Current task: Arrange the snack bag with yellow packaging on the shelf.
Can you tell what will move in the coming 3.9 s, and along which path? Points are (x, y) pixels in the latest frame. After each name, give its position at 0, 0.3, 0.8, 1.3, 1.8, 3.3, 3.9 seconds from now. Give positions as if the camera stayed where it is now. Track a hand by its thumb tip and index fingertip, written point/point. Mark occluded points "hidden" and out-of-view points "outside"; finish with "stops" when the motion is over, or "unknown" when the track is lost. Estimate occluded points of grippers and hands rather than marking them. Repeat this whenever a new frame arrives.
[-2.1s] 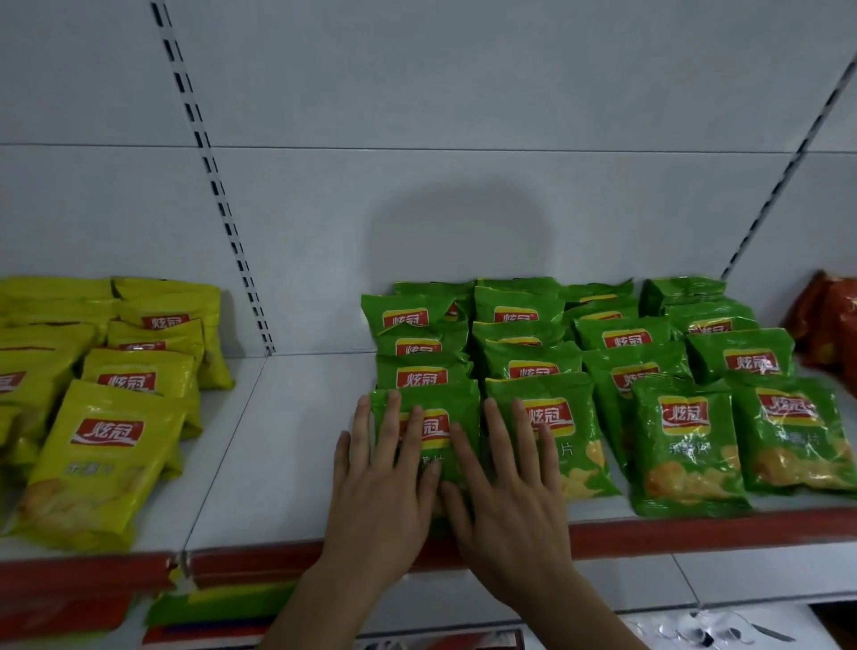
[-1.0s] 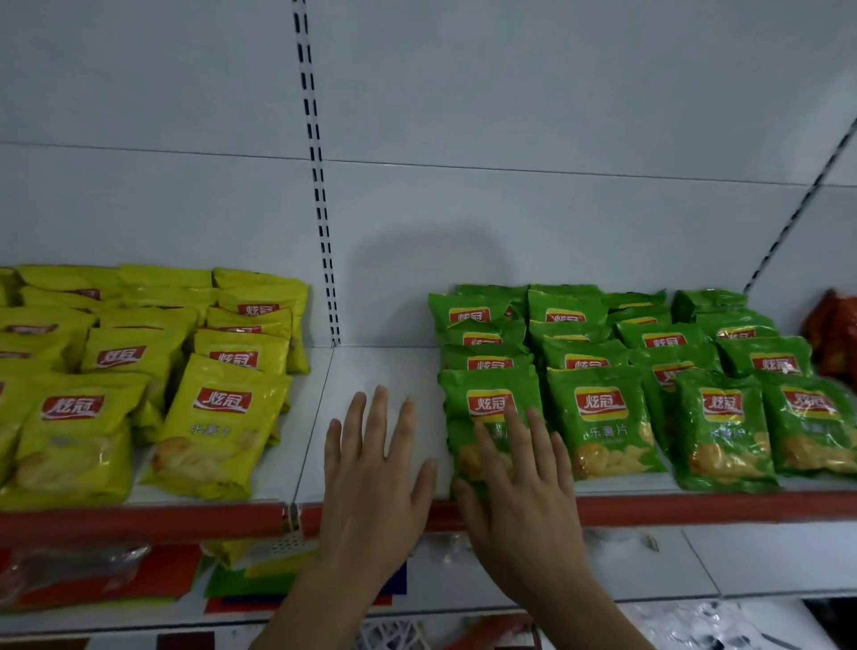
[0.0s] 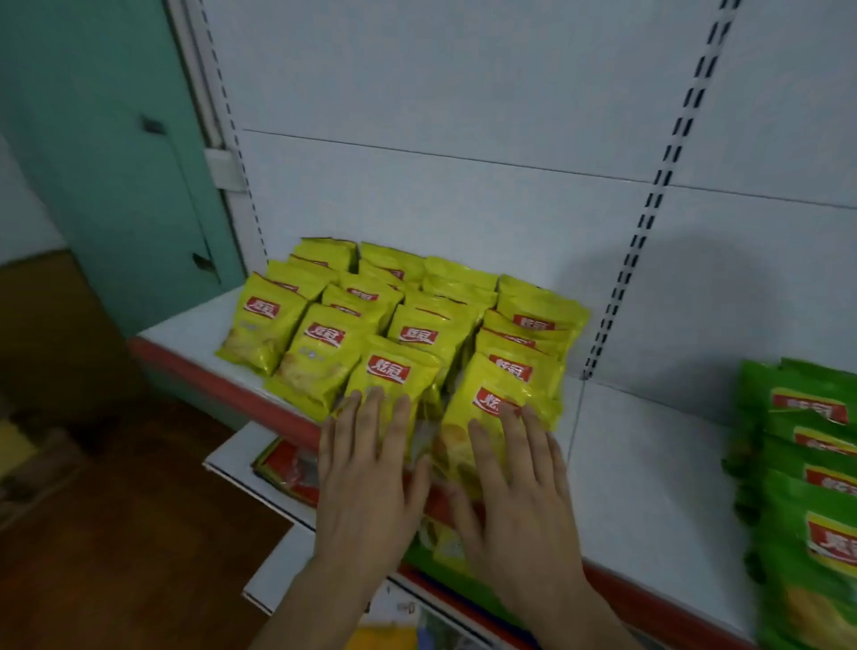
left hand: (424, 458)/(403, 403) (299, 413)/(285, 367) (223, 347)/(234, 322) (261, 315)/(269, 297) (272, 310)/(292, 295) (285, 322)/(299, 302) (284, 308)/(303, 285)
right hand: (455, 484)/(477, 430) (329, 425)/(358, 380) (250, 355)/(281, 319) (258, 330)/(294, 306) (268, 304)/(299, 283) (288, 268)/(324, 267) (317, 275)/(354, 264)

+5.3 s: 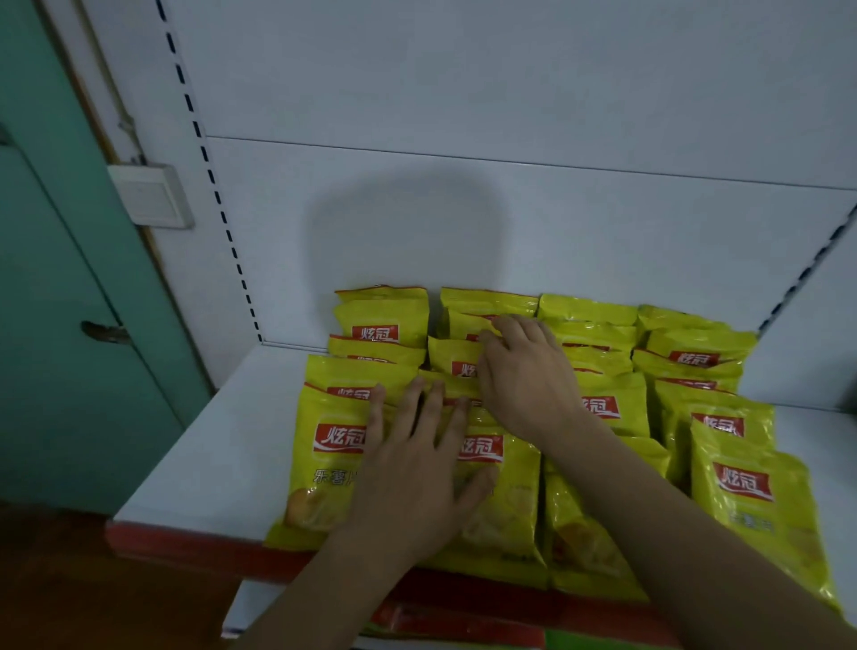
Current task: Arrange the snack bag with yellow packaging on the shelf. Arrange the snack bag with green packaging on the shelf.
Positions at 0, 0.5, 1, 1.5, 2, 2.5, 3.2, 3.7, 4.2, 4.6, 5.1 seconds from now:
left hand: (492, 465)/(457, 407) (492, 463)/(459, 406) (545, 490)/(525, 422) (599, 493)/(564, 434) (626, 484)/(580, 429) (622, 484)/(579, 430) (722, 535)/(678, 465) (744, 547)/(662, 483) (773, 546)/(696, 477) (786, 543)/(701, 479) (782, 534)/(705, 472)
right hand: (483, 362)/(489, 348) (460, 358)/(468, 334) (586, 448)/(593, 404) (595, 423)/(593, 384) (591, 383)/(575, 352) (580, 382)/(563, 347) (706, 500)/(688, 440) (696, 433)/(670, 388) (684, 410)/(665, 360) (690, 416)/(665, 363) (738, 408)/(713, 362)

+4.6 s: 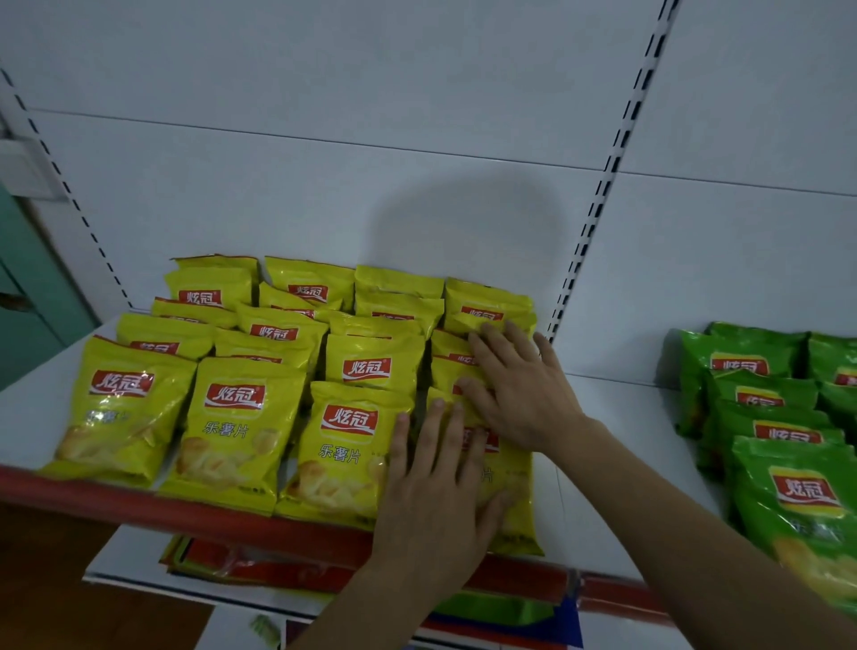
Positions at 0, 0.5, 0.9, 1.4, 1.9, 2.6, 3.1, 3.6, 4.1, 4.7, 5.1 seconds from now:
green chip bag: (757, 332) (757, 332) (757, 332) (757, 332) (757, 332) (757, 332) (757, 332) (747, 336) (728, 343) (732, 333) (714, 333)
left hand: (506, 487)/(470, 435) (505, 480)/(470, 428) (579, 492)/(547, 426) (810, 575)/(743, 495) (784, 517)/(734, 459) (817, 523)/(764, 445) outside/(786, 445) (847, 518)/(752, 448) outside/(770, 371) (841, 451)/(757, 377) (832, 449)/(753, 375)
right hand: (464, 378)/(473, 333) (495, 369)/(505, 331) (614, 437)/(634, 389) (823, 559)/(821, 491) (803, 530)/(782, 476) (783, 422)/(750, 382) (753, 399)/(721, 359) (766, 362)/(741, 325) (737, 342)/(723, 346) (736, 319)/(728, 324) (744, 333)/(702, 318)

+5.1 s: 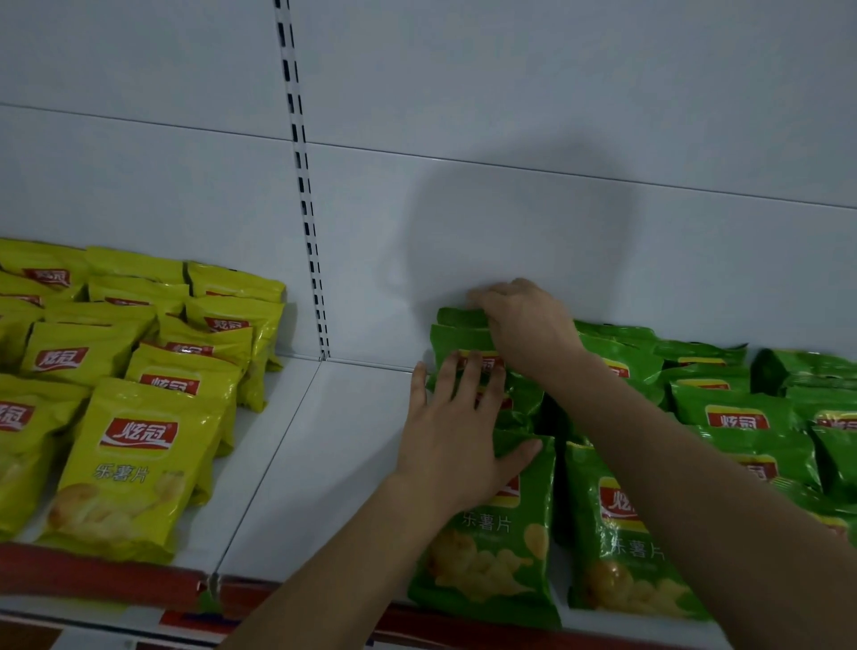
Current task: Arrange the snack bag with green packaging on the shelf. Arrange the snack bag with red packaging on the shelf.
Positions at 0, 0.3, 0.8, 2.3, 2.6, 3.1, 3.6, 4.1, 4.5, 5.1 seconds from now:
left hand: (539, 440)/(498, 363) (483, 423)/(457, 374) (477, 458)/(456, 404) (589, 503)/(578, 443) (600, 512)/(585, 452) (646, 529)/(609, 473) (673, 552)/(624, 470) (667, 551)/(618, 472) (664, 546)/(619, 472) (714, 533)/(680, 468)
right hand: (507, 320)/(476, 305) (520, 391)/(510, 358) (484, 458)/(488, 391) (594, 514)/(611, 457) (640, 489)/(631, 437) (635, 449)/(608, 394) (609, 397)/(604, 360) (590, 376)/(594, 342) (590, 375)/(584, 341) (790, 522)/(782, 455)

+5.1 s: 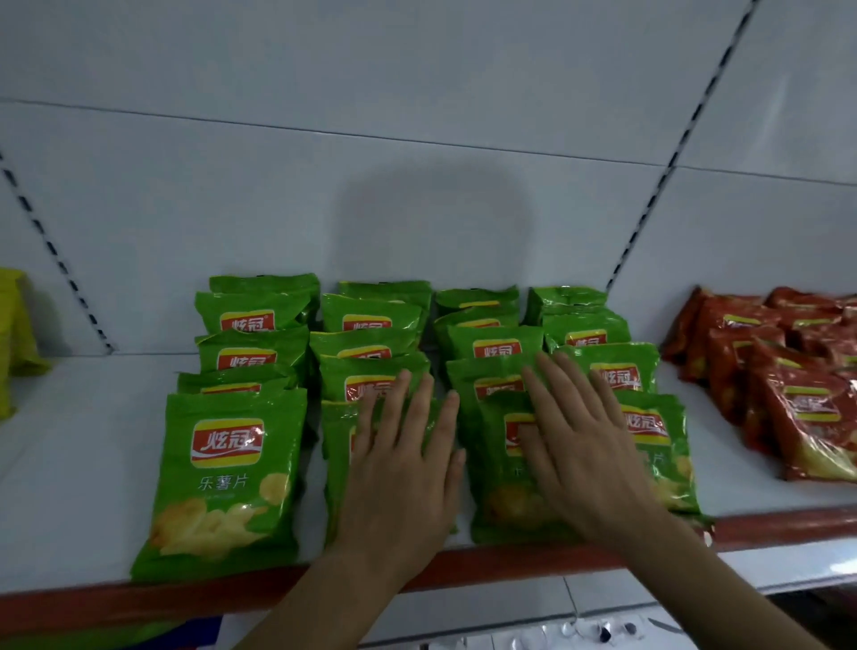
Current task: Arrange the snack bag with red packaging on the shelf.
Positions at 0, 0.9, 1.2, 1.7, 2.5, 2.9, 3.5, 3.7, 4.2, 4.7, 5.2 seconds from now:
left hand: (458, 448)/(443, 399) (533, 473)/(486, 429) (550, 461)/(497, 412) (547, 465)/(498, 416) (584, 453)/(551, 401) (610, 450)/(586, 407) (644, 442)/(604, 395) (652, 452)/(601, 408) (645, 452)/(601, 405) (683, 440)/(647, 385) (785, 437)/(747, 406)
right hand: (522, 426)/(525, 373) (510, 401)/(497, 373) (487, 365)/(478, 332) (476, 358)/(472, 327) (624, 426)/(615, 379) (628, 443)/(605, 394) (614, 375)/(591, 345) (626, 381)/(584, 353) (598, 356)/(571, 323) (719, 373)/(698, 338) (774, 442)/(750, 401)

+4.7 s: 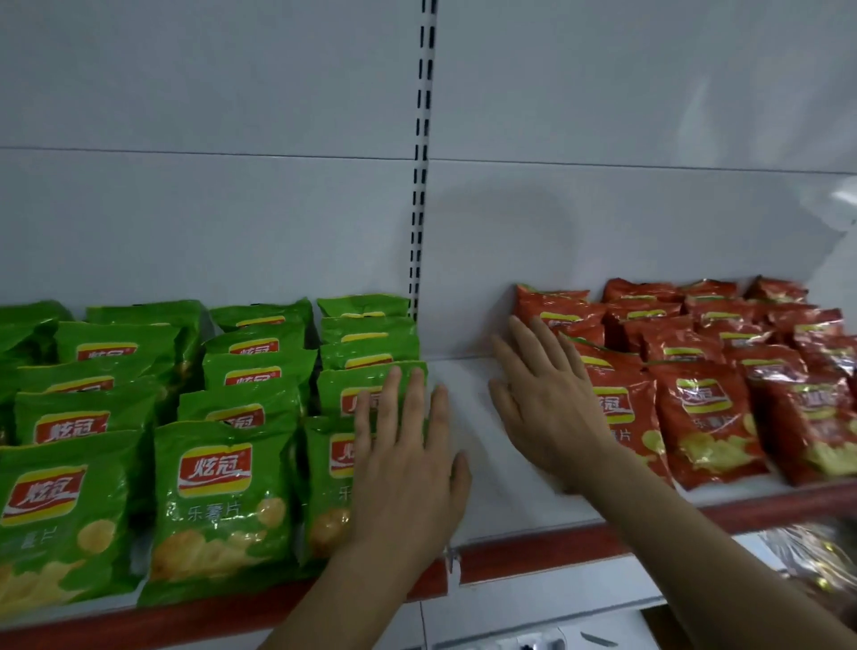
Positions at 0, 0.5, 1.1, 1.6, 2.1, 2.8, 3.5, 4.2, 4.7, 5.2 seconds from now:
left hand: (456, 457)/(429, 397) (579, 444)/(556, 412) (614, 473)/(572, 418) (614, 459)/(599, 407) (656, 460)/(601, 400) (646, 453)/(605, 402) (655, 441)/(628, 399) (724, 469)/(662, 412) (719, 452)/(666, 417) (728, 460)/(668, 415)
right hand: (498, 379)/(498, 341) (580, 450)/(570, 405) (595, 408)/(563, 387) (593, 358)/(569, 336) (579, 371)/(551, 348) (560, 361)/(543, 329) (660, 415)/(650, 381) (702, 394)/(646, 364) (668, 368)/(633, 339) (640, 348)/(624, 320)

